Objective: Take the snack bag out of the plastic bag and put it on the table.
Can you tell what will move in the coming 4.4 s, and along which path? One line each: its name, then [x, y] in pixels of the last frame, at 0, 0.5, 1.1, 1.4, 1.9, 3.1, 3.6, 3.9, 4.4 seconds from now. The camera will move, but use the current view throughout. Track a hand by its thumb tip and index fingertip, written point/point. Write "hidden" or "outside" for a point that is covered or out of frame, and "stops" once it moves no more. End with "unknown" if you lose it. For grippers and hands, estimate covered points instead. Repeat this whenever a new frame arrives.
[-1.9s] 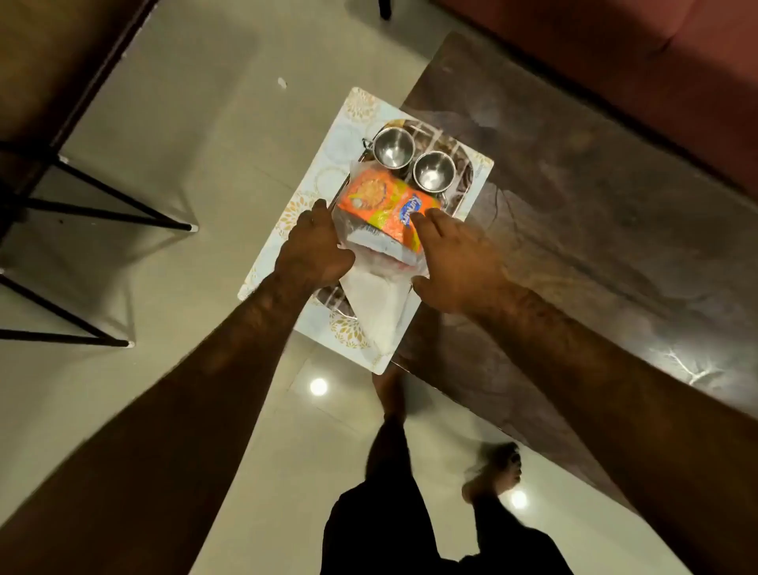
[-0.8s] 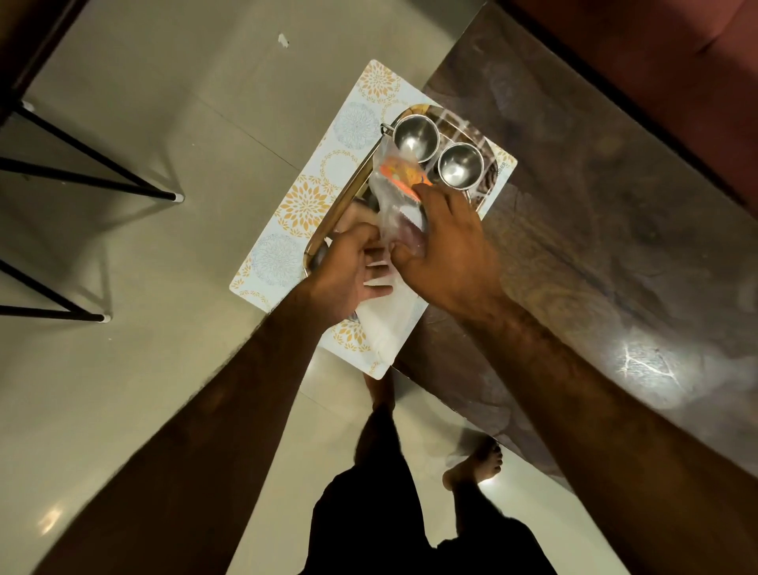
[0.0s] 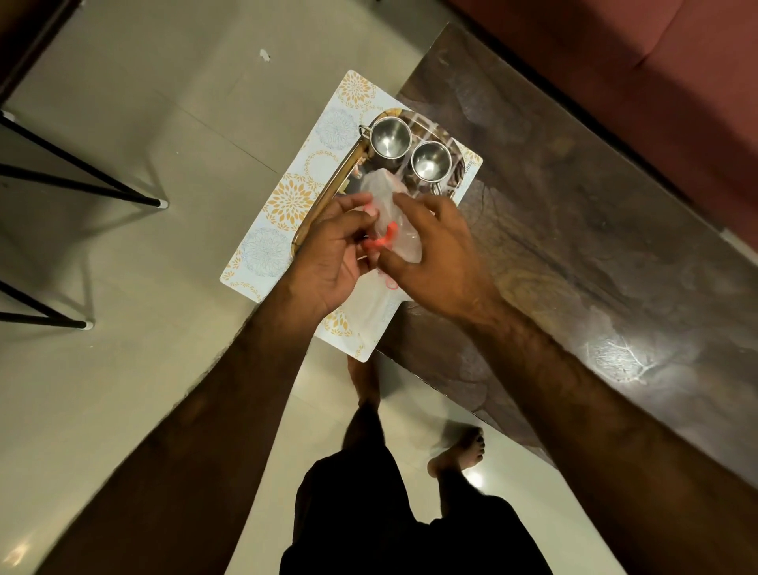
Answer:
clear plastic bag with red rim: [391, 219] [398, 226] [432, 195] [414, 180] [453, 168] [451, 156] [411, 180] [467, 177] [415, 167]
pink snack bag: hidden [392, 230] [417, 202] [428, 212] [412, 213] hidden [470, 174] [668, 158] [513, 261]
left hand: [375, 214]/[375, 200] [345, 159]/[328, 146] [363, 183]/[344, 82] [391, 194]/[414, 119] [384, 207]/[396, 179] [383, 197]/[390, 125] [409, 194]/[398, 131] [416, 209]/[406, 138] [358, 219]/[353, 136]
right hand: [370, 246]/[399, 192] [471, 204]/[452, 195] [504, 234]/[527, 177] [470, 218]/[418, 177] [430, 243]/[416, 221] [395, 195]/[394, 167] [473, 192]/[499, 144] [646, 179]/[654, 169] [505, 266]/[507, 266]

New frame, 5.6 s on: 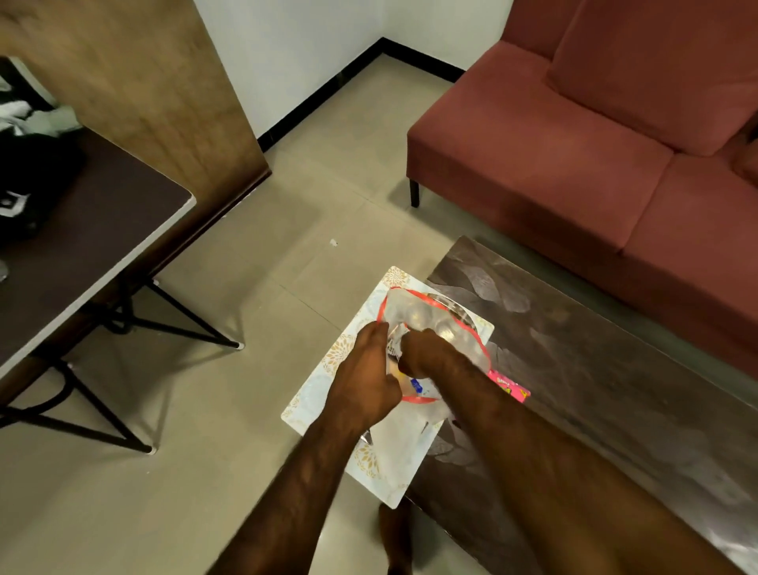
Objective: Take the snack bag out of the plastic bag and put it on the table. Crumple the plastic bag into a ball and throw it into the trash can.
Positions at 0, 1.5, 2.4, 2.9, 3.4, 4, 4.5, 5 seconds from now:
clear plastic bag with red rim: [436, 332] [447, 360] [451, 355] [449, 360] [469, 354] [581, 378] [694, 414] outside
orange snack bag: [405, 365] [577, 425] [471, 442] stops
left hand: [393, 379]/[387, 321] [407, 369]/[398, 326] [442, 365]/[410, 327] [451, 432]/[415, 396] [427, 354]/[419, 341] [562, 415]/[560, 368] [711, 414]/outside outside
right hand: [410, 359]/[413, 343] [602, 455]/[605, 438] [481, 499]/[476, 491] [494, 493]/[488, 480] [498, 437]/[529, 388] [587, 397]/[603, 371] [709, 442]/[748, 396] outside

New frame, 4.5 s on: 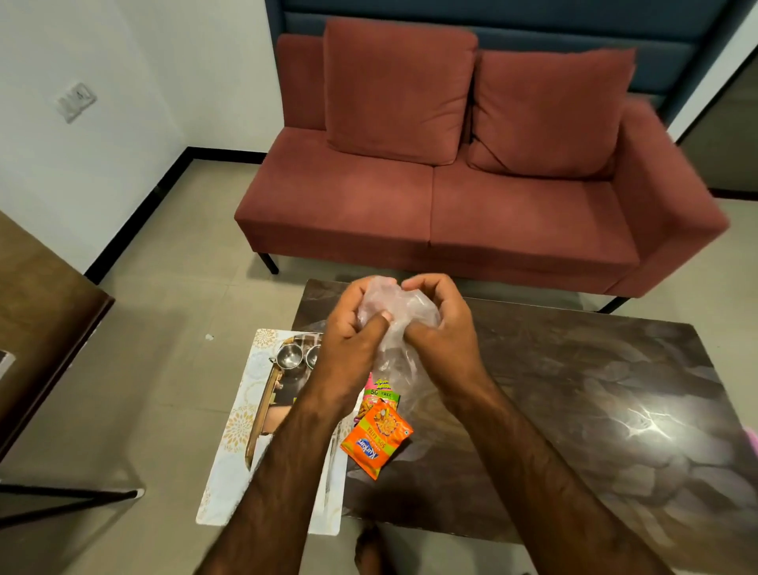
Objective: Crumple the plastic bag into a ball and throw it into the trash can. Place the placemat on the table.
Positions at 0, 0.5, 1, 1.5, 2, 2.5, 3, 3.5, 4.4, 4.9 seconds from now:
clear plastic bag with red rim: [397, 318] [412, 316] [528, 349] [699, 388] [752, 390] outside outside [753, 455] [721, 450] [721, 450]
left hand: [389, 312]/[397, 285] [427, 296]/[442, 285] [630, 318]/[645, 336] outside outside outside outside outside outside [711, 419]/[692, 387]
right hand: [398, 327]/[398, 294] [400, 335]/[419, 271] [623, 362]/[621, 358] outside outside outside outside outside outside [713, 425]/[696, 398]

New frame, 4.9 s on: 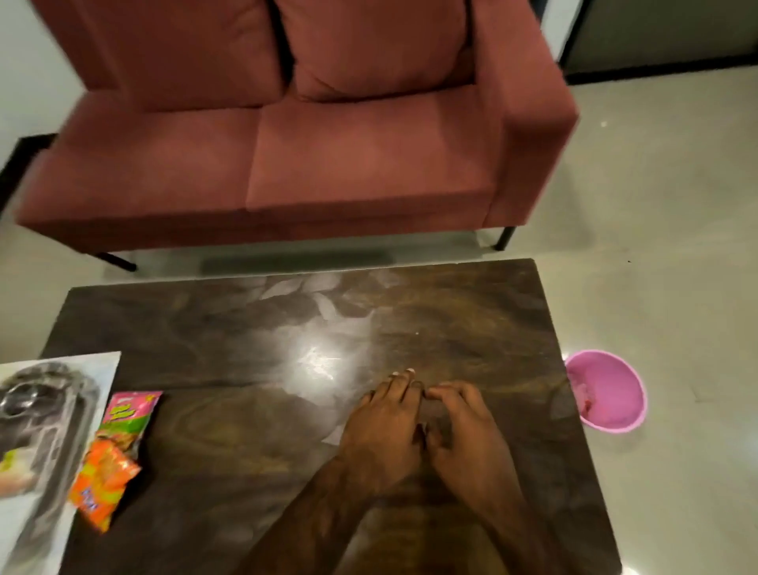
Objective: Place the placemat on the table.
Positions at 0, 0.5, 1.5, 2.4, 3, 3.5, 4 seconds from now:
pink snack bag: [128, 420] [128, 420] [128, 420] [128, 420] [125, 431] [6, 469] [31, 459]
orange snack bag: [103, 481] [103, 481] [71, 497] outside outside outside outside
left hand: [414, 424]/[414, 375] [82, 476]/[126, 429] [50, 549]/[73, 513] outside outside outside outside
right hand: [423, 430]/[413, 392] [125, 475]/[124, 446] [111, 495]/[94, 487] [95, 440]/[104, 432] [99, 437]/[142, 431] outside/[19, 470] [26, 453]/[54, 462]

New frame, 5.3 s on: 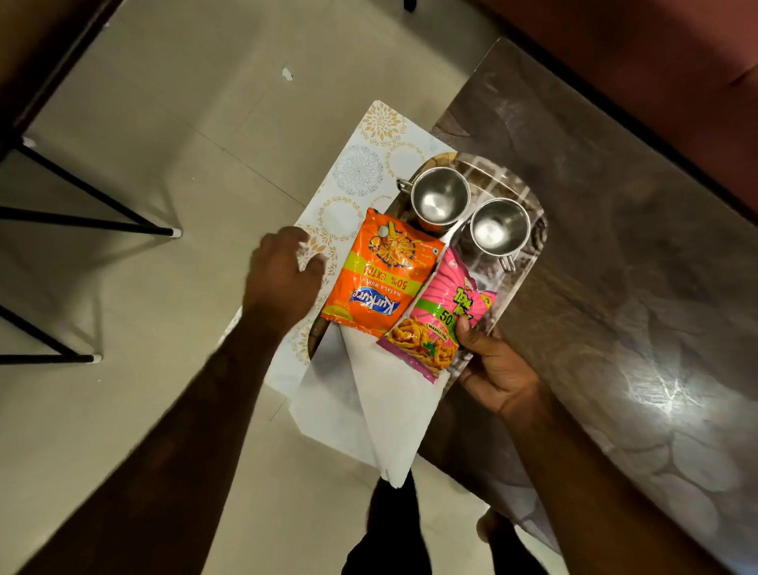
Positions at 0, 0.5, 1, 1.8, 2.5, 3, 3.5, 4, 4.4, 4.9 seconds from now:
pink snack bag: [438, 315] [453, 318] [445, 297] stops
orange snack bag: [381, 273] [399, 278] [390, 259] stops
white floral placemat: [338, 243] [336, 272] [269, 238] [263, 236] [242, 226] [412, 286] [724, 373] outside outside [704, 397]
brown patterned serving tray: [426, 279] [441, 285] [433, 267] [431, 267] [426, 262] stops
left hand: [322, 255]/[307, 241] [259, 284]/[237, 255] [175, 283]/[149, 248] [164, 284]/[133, 252] [19, 281]/[13, 192] unknown
right hand: [456, 331]/[443, 305] [471, 338]/[457, 310] [458, 301]/[453, 289] [459, 300]/[459, 290] [510, 356]/[536, 304] outside outside outside outside outside

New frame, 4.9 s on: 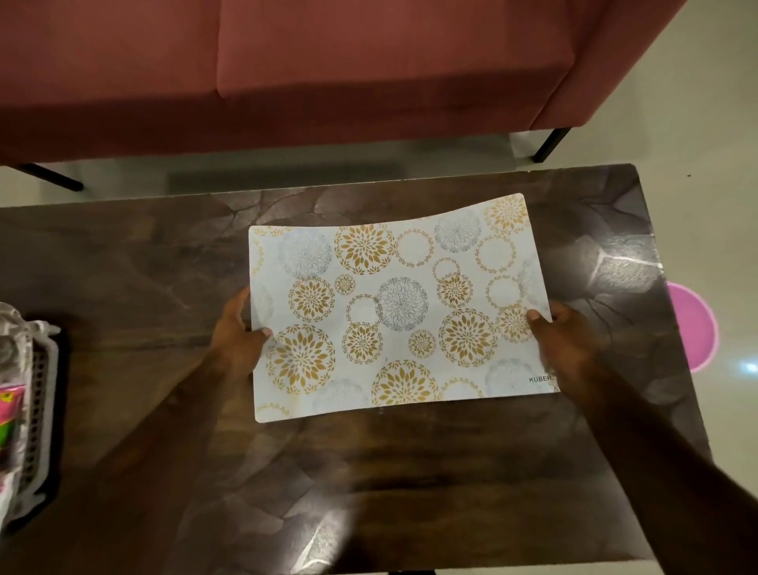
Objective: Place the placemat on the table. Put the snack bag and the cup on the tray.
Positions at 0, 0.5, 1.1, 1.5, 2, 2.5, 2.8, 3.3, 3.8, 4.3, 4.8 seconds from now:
pink snack bag: [8, 421] [8, 421] [8, 421] [8, 421] [8, 421] [8, 421] [8, 421] [16, 436] [118, 442] [154, 442] [142, 441]
orange snack bag: outside outside outside outside outside outside outside outside [19, 448] [68, 445] [34, 452]
white floral placemat: [400, 308] [416, 305] [431, 292] stops
brown patterned serving tray: [14, 397] [14, 397] [14, 397] [14, 397] [14, 397] [14, 397] [10, 412] [45, 409] [149, 408] [178, 407] [155, 411]
white perforated plastic basket: [36, 421] [36, 421] [36, 421] [36, 421] hidden hidden hidden hidden outside outside outside
left hand: [270, 329]/[256, 292] [331, 358]/[316, 291] [345, 367]/[326, 303] [233, 416]/[227, 359] outside outside outside outside outside outside [1, 464]/[10, 457]
right hand: [536, 310]/[528, 312] [490, 330]/[524, 279] [461, 354]/[497, 293] [356, 395]/[369, 341] [78, 472]/[70, 447] [29, 443]/[11, 439] [31, 436]/[33, 432] [60, 431]/[40, 432] [156, 453]/[148, 442] [184, 443]/[187, 436] [162, 455]/[161, 448]

